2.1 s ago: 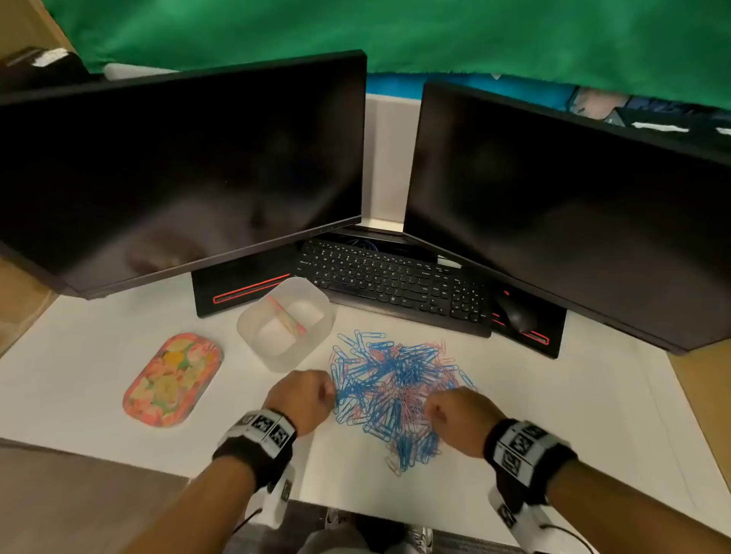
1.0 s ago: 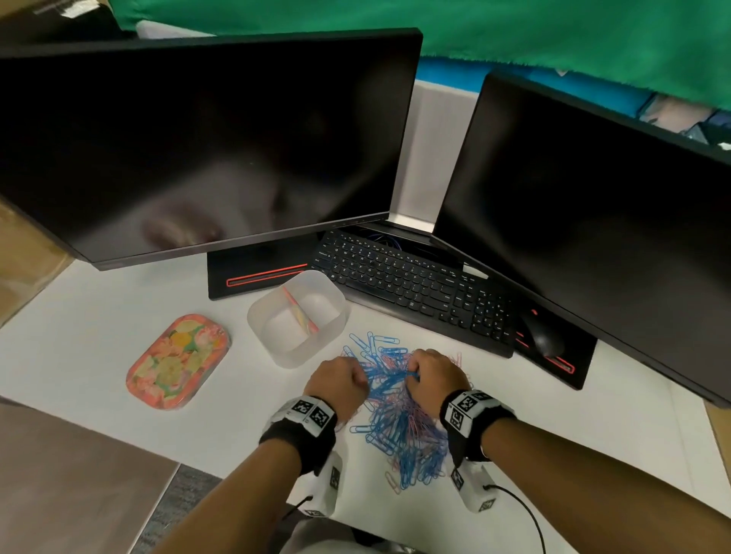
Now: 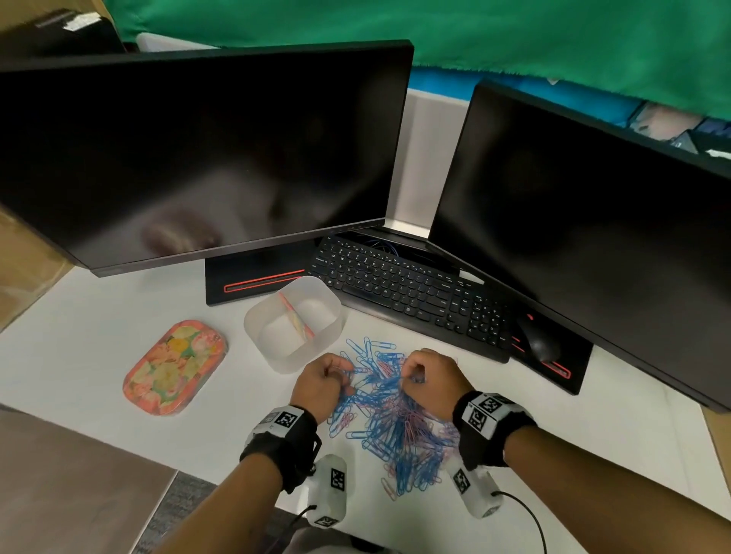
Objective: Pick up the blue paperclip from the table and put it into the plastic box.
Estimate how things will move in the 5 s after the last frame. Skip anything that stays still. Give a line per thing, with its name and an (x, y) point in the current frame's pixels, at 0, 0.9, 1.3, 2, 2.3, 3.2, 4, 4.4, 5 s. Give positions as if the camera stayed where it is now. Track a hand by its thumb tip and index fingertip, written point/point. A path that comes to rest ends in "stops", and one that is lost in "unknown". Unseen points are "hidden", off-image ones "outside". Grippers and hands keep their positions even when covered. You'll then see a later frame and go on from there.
bunch of blue paperclips: hidden (321, 314) (282, 305) (279, 336) (278, 349) stops
blue paperclip: (346, 378) (275, 317) (277, 347) hidden hidden hidden hidden hidden hidden
left hand: (333, 374)/(351, 374) (261, 307)/(280, 304) (244, 320)/(260, 316) (290, 345)/(304, 345) (332, 385)/(340, 391) (341, 401)/(349, 393) (340, 381)/(352, 384) (331, 400)/(342, 399) (340, 407)/(341, 411)
right hand: (407, 381)/(407, 382) (323, 309)/(318, 296) (281, 298)/(270, 291) (341, 326)/(330, 325) (390, 384)/(380, 387) (391, 429)/(382, 426) (392, 420)/(385, 419) (397, 418)/(394, 427) (393, 395)/(380, 384)

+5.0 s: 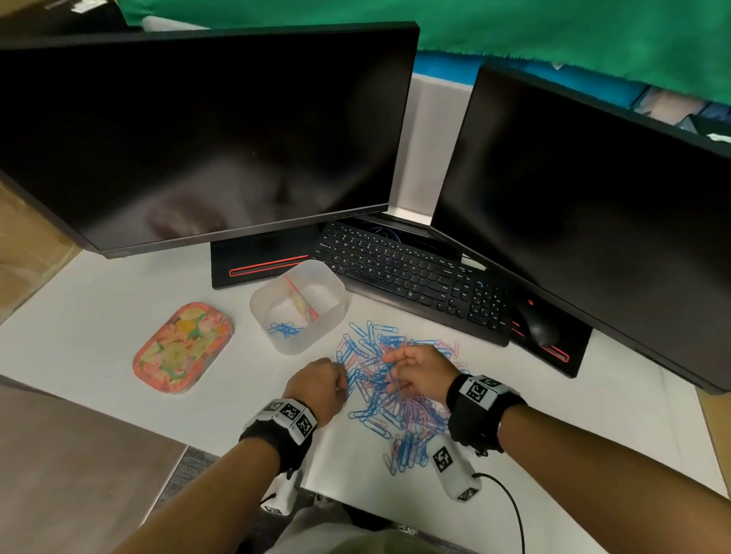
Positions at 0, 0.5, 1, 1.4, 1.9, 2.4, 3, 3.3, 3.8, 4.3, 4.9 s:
linked blue paperclips: (392, 368) (396, 364) (351, 312) (363, 308) (401, 318) (376, 327) (377, 335) (373, 328) (367, 316) (292, 303) hidden
bunch of blue paperclips: hidden (345, 373) (308, 317) (346, 341) (363, 329) hidden hidden hidden hidden (280, 319) hidden
left hand: (343, 387)/(345, 390) (330, 377)/(350, 371) (290, 323)/(316, 310) (361, 349)/(364, 343) (365, 331)/(367, 336) (368, 325)/(370, 341) (386, 355)/(384, 366) (387, 381)/(381, 384) (302, 337)/(332, 334) (262, 317)/(279, 301) (332, 367)/(339, 374)
right hand: (396, 374)/(383, 364) (401, 355)/(384, 348) (356, 301)/(340, 291) (368, 294)/(354, 282) (398, 302)/(380, 293) (379, 328)/(377, 333) (381, 332)/(375, 336) (392, 319)/(388, 324) (362, 304)/(360, 310) (292, 298)/(279, 300) (393, 359)/(386, 367)

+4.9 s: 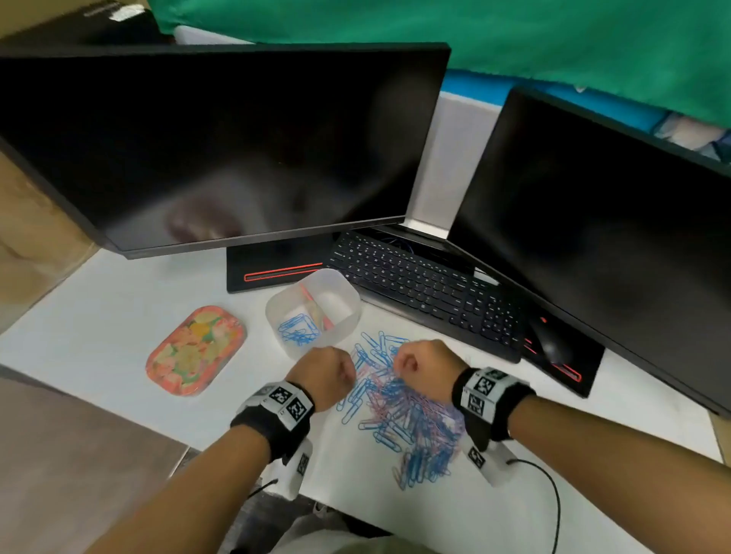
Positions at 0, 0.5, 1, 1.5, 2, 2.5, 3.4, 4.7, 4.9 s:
left hand: (345, 377)/(351, 385) (353, 407)/(350, 403) (350, 403)/(347, 400) (349, 399)/(357, 401) (351, 386)/(357, 392) (365, 397)/(366, 393) (350, 378)/(371, 377) (323, 324)/(336, 321) (347, 362)/(352, 370)
right hand: (406, 372)/(400, 379) (392, 442)/(393, 443) (410, 440)/(394, 437) (422, 432)/(397, 416) (429, 415)/(404, 395) (415, 431)/(406, 428) (400, 387)/(393, 403) (379, 330)/(368, 334) (398, 355)/(392, 366)

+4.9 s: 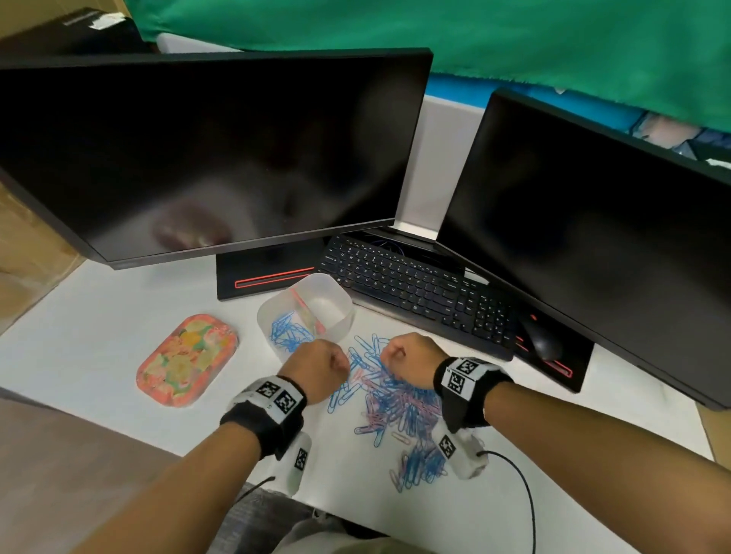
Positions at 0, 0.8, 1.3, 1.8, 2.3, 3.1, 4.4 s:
left hand: (342, 366)/(347, 374) (327, 381)/(322, 387) (321, 380)/(331, 372) (315, 395)/(324, 385) (301, 364)/(313, 361) (275, 356)/(282, 358) (358, 388)/(366, 386)
right hand: (392, 357)/(387, 368) (364, 399)/(357, 400) (360, 418)/(352, 396) (352, 387)/(352, 390) (352, 379)/(338, 379) (322, 346)/(317, 353) (440, 434)/(431, 440)

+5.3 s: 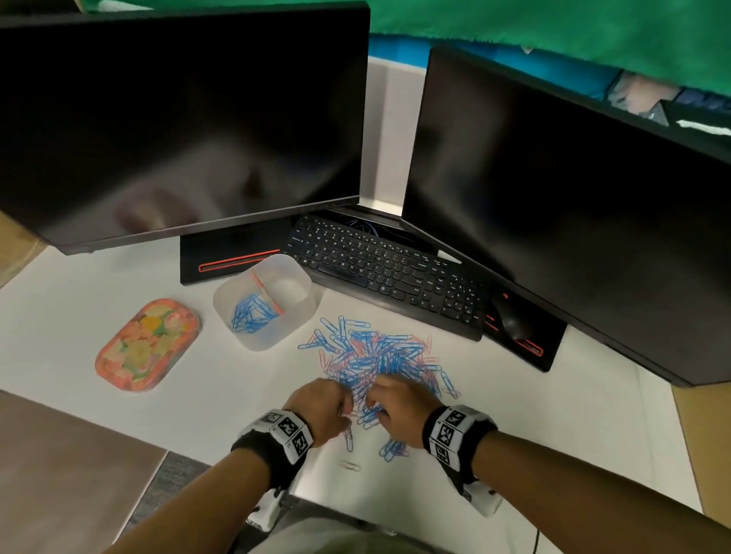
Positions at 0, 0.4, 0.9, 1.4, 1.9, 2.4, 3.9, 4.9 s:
bunch of blue paperclips: hidden hidden hidden hidden hidden hidden (403, 378) (250, 306)
left hand: (346, 418)/(348, 411) (337, 424)/(352, 424) (344, 410)/(344, 412) (337, 372)/(348, 368) (357, 370)/(353, 380) (371, 401)/(372, 402) (350, 382)/(362, 375) (227, 282)/(238, 283)
right hand: (378, 406)/(369, 403) (384, 404)/(377, 413) (384, 398)/(369, 397) (383, 374)/(380, 382) (408, 392)/(392, 399) (395, 439)/(393, 439) (405, 372)/(399, 375) (252, 289)/(246, 290)

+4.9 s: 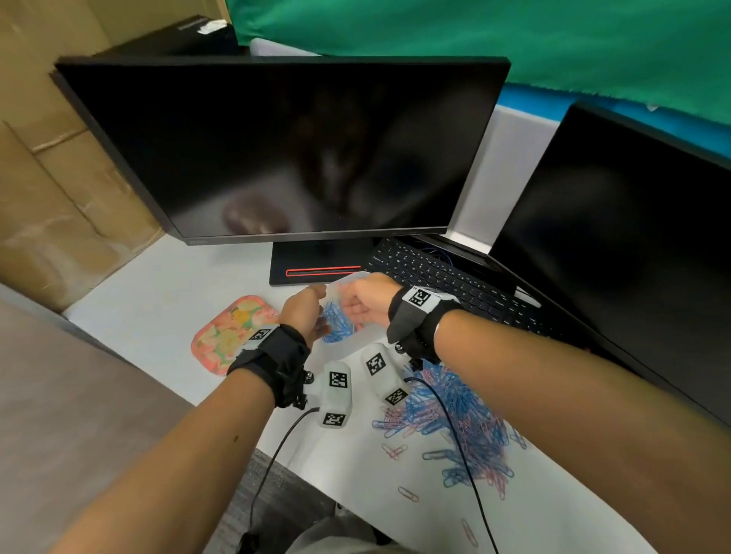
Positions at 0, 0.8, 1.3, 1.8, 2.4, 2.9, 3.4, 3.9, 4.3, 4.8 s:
bunch of blue paperclips: hidden hidden hidden hidden hidden hidden hidden (414, 415) (365, 361) (332, 319)
bunch of blue paperclips: hidden hidden hidden hidden hidden hidden hidden hidden (395, 360) (345, 312)
left hand: (323, 291)/(330, 293) (418, 498)/(411, 478) (428, 449)/(429, 448) (435, 444)/(437, 441) (458, 399)/(466, 411) (410, 387)/(415, 391) (423, 434)/(424, 435) (423, 421)/(436, 417) (369, 351)/(382, 348) (323, 295)/(329, 300)
right hand: (344, 301)/(336, 300) (469, 538)/(482, 539) (472, 486)/(467, 476) (466, 464)/(462, 465) (474, 422)/(475, 414) (460, 448)/(448, 442) (474, 443)/(459, 432) (473, 428)/(463, 431) (411, 359)/(401, 356) (353, 313)/(340, 310)

